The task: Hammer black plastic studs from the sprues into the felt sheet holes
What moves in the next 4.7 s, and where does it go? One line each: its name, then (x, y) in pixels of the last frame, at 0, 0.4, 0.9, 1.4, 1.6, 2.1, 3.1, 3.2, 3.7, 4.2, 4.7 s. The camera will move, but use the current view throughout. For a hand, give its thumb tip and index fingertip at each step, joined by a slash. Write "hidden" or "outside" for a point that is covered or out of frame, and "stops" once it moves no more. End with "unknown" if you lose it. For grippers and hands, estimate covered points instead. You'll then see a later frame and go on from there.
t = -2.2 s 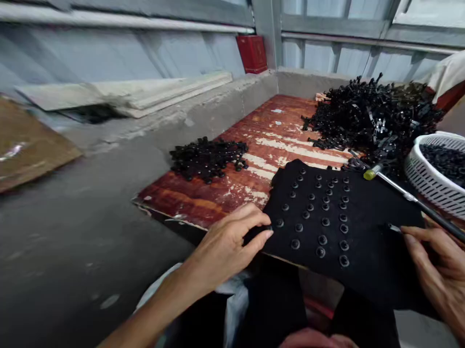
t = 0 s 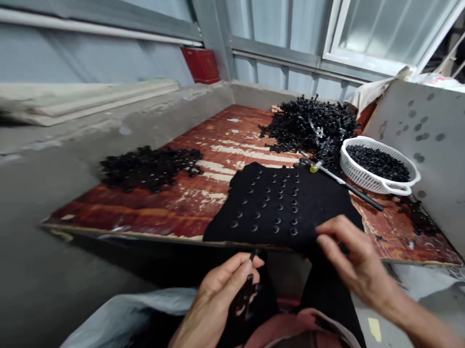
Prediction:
small mallet with yellow tip: (343, 183) (343, 183) (343, 183) (340, 176) (342, 186) (283, 229) (276, 229) (284, 231) (293, 237) (287, 237) (287, 237)
black plastic multi-arm piece: (247, 290) (258, 270) (232, 268) (199, 239) (198, 241) (213, 253) (195, 240) stops
left hand: (257, 259)/(263, 265) (260, 247)/(262, 258) (250, 259)/(245, 258) (225, 224)/(210, 227) (224, 223)/(209, 225) (236, 248)/(223, 245) (225, 226)/(211, 224) (225, 225)/(211, 223) (228, 224)/(212, 226) stops
right hand: (321, 244)/(314, 244) (272, 264)/(266, 259) (302, 214)/(295, 213) (338, 178)/(337, 177) (338, 187)/(338, 195) (259, 237)/(263, 239) (271, 236)/(267, 237) (280, 239)/(277, 240) (290, 248)/(284, 242) (285, 247)/(279, 240) (284, 249)/(279, 237)

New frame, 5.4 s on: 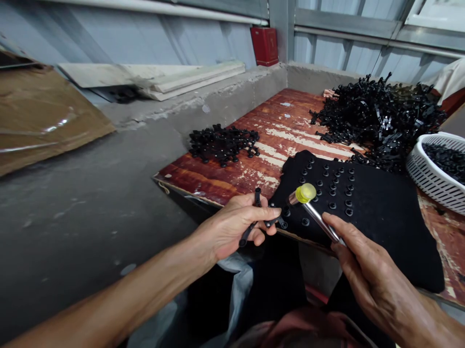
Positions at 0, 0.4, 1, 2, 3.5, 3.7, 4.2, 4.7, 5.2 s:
small mallet with yellow tip: (331, 235) (333, 234) (325, 226) (325, 228) (313, 214) (315, 214) (338, 225) (355, 243) (353, 245)
right hand: (341, 252)/(322, 217) (342, 251)/(325, 217) (343, 254)/(319, 213) (340, 253)/(321, 214) (343, 249)/(314, 210) (342, 257)/(316, 211) (345, 246)/(329, 210) (360, 264)/(352, 227) (357, 264)/(350, 229)

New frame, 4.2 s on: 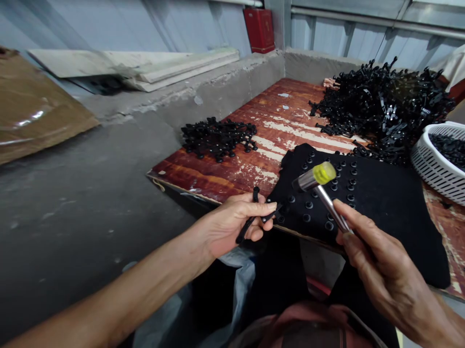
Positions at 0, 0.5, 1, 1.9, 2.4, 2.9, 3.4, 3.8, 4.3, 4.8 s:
small mallet with yellow tip: (341, 222) (358, 239) (356, 242) (354, 242) (354, 242) (354, 243) (354, 241) (354, 242) (346, 239) (315, 215)
right hand: (349, 243)/(331, 207) (364, 261)/(356, 224) (360, 262)/(353, 226) (358, 261)/(349, 226) (360, 261)/(351, 226) (359, 262)/(351, 227) (360, 262)/(350, 227) (359, 261)/(349, 226) (354, 257)/(341, 222) (340, 248)/(313, 208)

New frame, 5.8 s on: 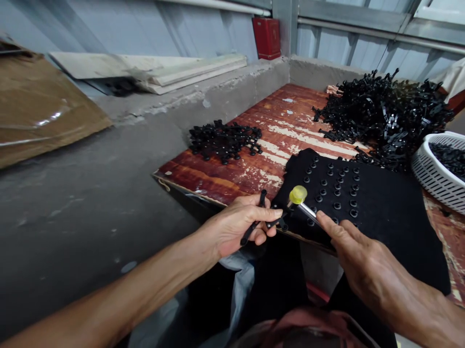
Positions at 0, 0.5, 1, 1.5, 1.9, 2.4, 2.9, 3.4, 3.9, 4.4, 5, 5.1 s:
small mallet with yellow tip: (316, 217) (317, 219) (319, 221) (318, 201) (313, 191) (336, 211) (347, 226) (362, 238) (361, 237) (340, 223) (325, 205) (337, 211)
black plastic multi-arm piece: (261, 217) (261, 218) (261, 219) (278, 208) (274, 213) (259, 213) (263, 210) (268, 209) stops
left hand: (283, 214)/(273, 212) (284, 215)/(273, 213) (285, 212)/(271, 210) (296, 206)/(291, 201) (294, 204)/(286, 200) (269, 199)/(266, 201) (274, 198)/(274, 197) (283, 197)/(278, 199) (286, 196)/(280, 199) stops
right hand: (348, 259)/(319, 214) (347, 254)/(318, 214) (345, 251)/(320, 214) (296, 206)/(305, 207) (297, 198)/(298, 196) (320, 210)/(314, 198) (339, 224)/(329, 216) (353, 238)/(344, 227) (353, 242)/(341, 228) (346, 249)/(329, 204) (345, 238)/(322, 199) (346, 237)/(325, 194)

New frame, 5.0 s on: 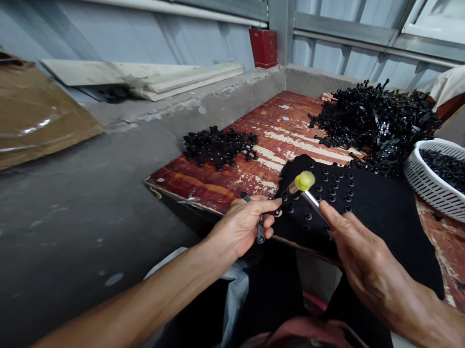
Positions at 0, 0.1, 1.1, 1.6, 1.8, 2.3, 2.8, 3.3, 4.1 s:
small mallet with yellow tip: (320, 211) (332, 217) (317, 214) (356, 222) (331, 276) (352, 278) (367, 279) (360, 271) (358, 270)
black plastic multi-arm piece: (263, 214) (263, 212) (262, 213) (260, 229) (290, 303) (281, 265) (288, 255) stops
left hand: (282, 202)/(275, 204) (283, 202)/(275, 204) (284, 203)/(275, 206) (283, 224)/(267, 228) (300, 331)/(289, 307) (290, 251)/(284, 268) (295, 230)/(288, 250) stops
right hand: (341, 244)/(317, 205) (341, 244)/(320, 200) (343, 248)/(317, 208) (338, 228)/(332, 227) (309, 289)/(315, 287) (334, 283)/(330, 293) (353, 281)/(344, 279) (353, 282)/(340, 264) (354, 281)/(340, 262)

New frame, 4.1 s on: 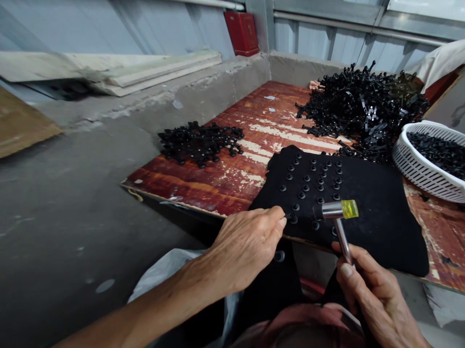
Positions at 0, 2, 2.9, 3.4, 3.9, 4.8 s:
small mallet with yellow tip: (346, 254) (322, 223) (335, 250) (318, 233) (311, 229) (349, 222)
black plastic multi-arm piece: (278, 246) (280, 246) (273, 243) (283, 255) (264, 238) (267, 227)
left hand: (280, 219)/(275, 238) (280, 222)/(278, 236) (288, 215)/(278, 225) (255, 235)/(243, 222) (277, 228)/(266, 204) (282, 208)/(282, 221)
right hand: (341, 265)/(329, 249) (354, 265)/(326, 215) (319, 260)/(312, 252) (294, 249)/(303, 251) (291, 236)/(293, 226) (340, 230)/(332, 223)

